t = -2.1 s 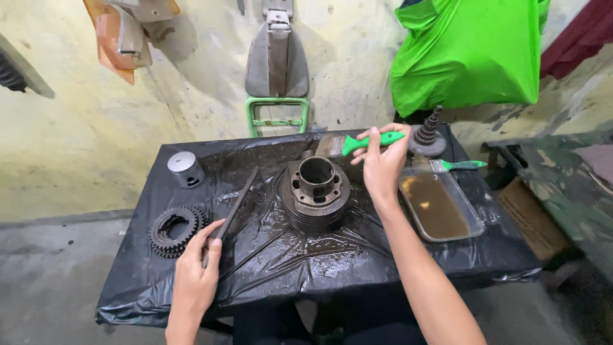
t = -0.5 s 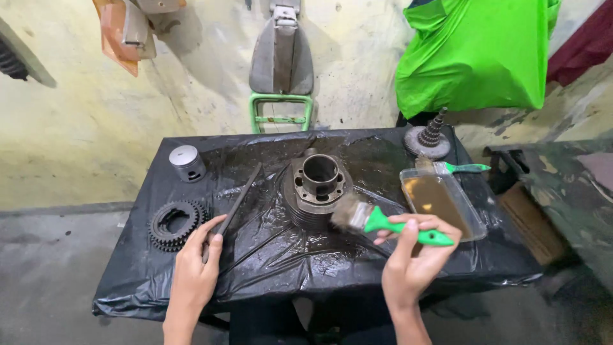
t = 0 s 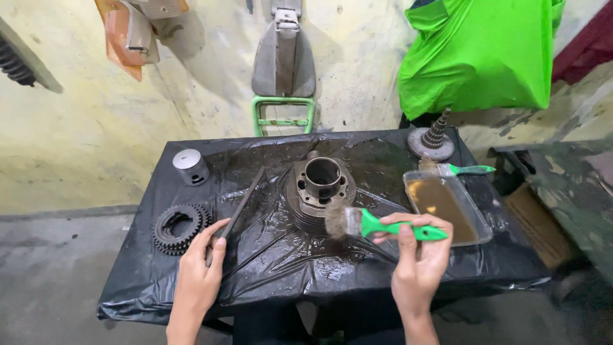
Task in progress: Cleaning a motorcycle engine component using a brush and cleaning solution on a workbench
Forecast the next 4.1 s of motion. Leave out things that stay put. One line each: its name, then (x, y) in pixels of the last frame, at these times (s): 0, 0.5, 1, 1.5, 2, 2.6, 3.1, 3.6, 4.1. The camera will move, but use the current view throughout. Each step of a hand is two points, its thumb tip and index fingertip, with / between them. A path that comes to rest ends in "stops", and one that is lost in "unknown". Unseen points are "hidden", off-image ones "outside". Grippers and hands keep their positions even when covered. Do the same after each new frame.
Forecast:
green-handled paintbrush: (385, 226) (349, 256) (400, 223) (383, 178) (399, 206) (407, 189) (397, 234) (392, 172) (391, 177)
right hand: (407, 225)/(416, 224) (366, 270)/(368, 268) (425, 221)/(431, 218) (397, 181)/(402, 178) (419, 207)/(424, 208) (429, 184)/(439, 186) (426, 229)/(436, 231) (415, 166)/(422, 169) (412, 175)/(418, 177)

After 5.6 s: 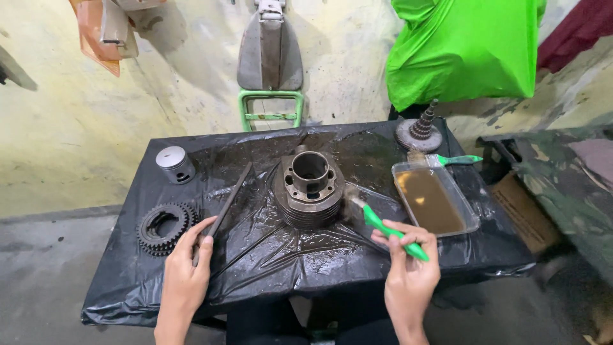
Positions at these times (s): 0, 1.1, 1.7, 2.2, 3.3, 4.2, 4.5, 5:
green-handled paintbrush: (383, 227) (376, 204) (371, 188) (382, 220) (364, 164) (383, 199) (375, 170) (368, 215)
right hand: (396, 236)/(401, 244) (390, 218)/(378, 202) (386, 200)/(373, 185) (424, 259)/(384, 216) (397, 186)/(367, 160) (430, 223)/(387, 194) (406, 196)/(378, 168) (418, 253)/(371, 209)

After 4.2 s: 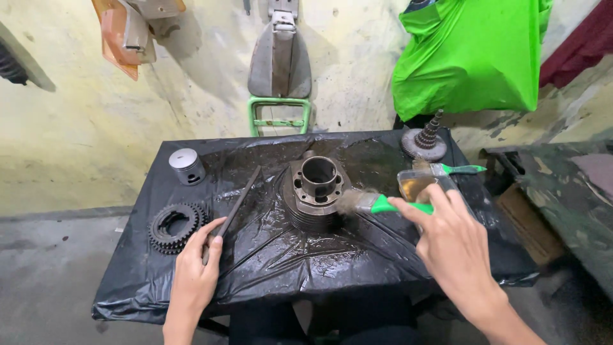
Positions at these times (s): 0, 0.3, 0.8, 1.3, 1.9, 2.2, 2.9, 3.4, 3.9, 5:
green-handled paintbrush: (388, 204) (380, 176) (373, 219) (383, 177) (367, 166) (391, 207) (365, 246) (390, 185) (396, 217) (363, 240)
right hand: (434, 228)/(392, 199) (410, 202)/(383, 174) (422, 257)/(376, 213) (413, 199)/(386, 173) (394, 187)/(370, 161) (439, 241)/(397, 202) (415, 277)/(366, 237) (425, 215)/(395, 183) (421, 243)/(402, 215) (382, 260)/(370, 228)

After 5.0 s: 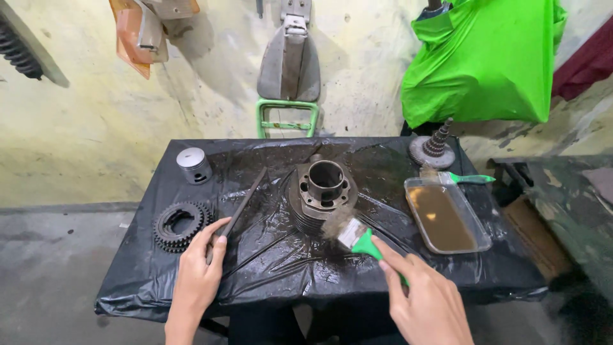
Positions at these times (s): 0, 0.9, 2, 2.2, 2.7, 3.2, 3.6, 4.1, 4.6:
green-handled paintbrush: (368, 247) (317, 226) (368, 265) (376, 257) (327, 252) (316, 258) (272, 198) (270, 193) (267, 220)
right hand: (386, 269)/(375, 235) (352, 264)/(316, 225) (375, 286)/(366, 263) (368, 274)/(360, 264) (332, 268)/(327, 263) (315, 278)/(312, 275) (250, 212)/(262, 222) (254, 203)/(257, 208) (249, 233)/(250, 238)

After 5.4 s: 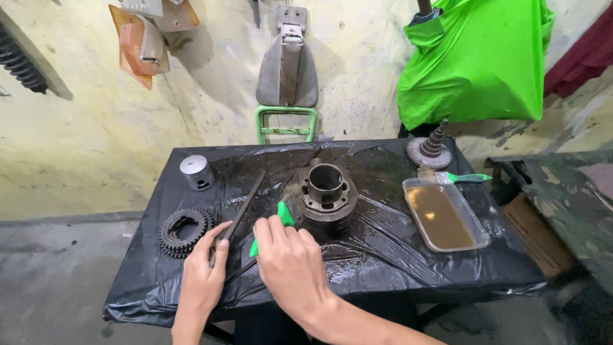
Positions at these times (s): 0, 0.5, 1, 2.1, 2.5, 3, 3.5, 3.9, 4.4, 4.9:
green-handled paintbrush: (279, 218) (273, 184) (272, 193) (406, 215) (397, 225) (358, 162) (398, 208) (405, 214) (388, 171) (381, 177)
right hand: (268, 236)/(264, 239) (259, 196)/(257, 200) (252, 205)/(260, 212) (415, 230)/(406, 221) (406, 232)/(397, 230) (366, 164)/(359, 157) (412, 206)/(398, 205) (425, 204)/(406, 210) (404, 165)/(395, 167) (405, 165)/(386, 176)

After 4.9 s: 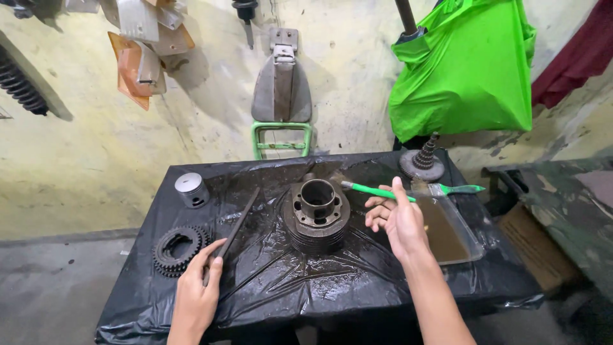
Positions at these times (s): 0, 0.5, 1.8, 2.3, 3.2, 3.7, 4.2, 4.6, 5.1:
green-handled paintbrush: (374, 191) (393, 216) (370, 184) (382, 227) (310, 264) (379, 235) (385, 200) (374, 206) (377, 223)
right hand: (397, 179)/(379, 190) (419, 201)/(389, 213) (388, 172)/(369, 180) (408, 222)/(383, 228) (318, 279)/(307, 270) (400, 233)/(380, 240) (413, 189)/(389, 200) (395, 203)/(376, 211) (408, 215)/(383, 226)

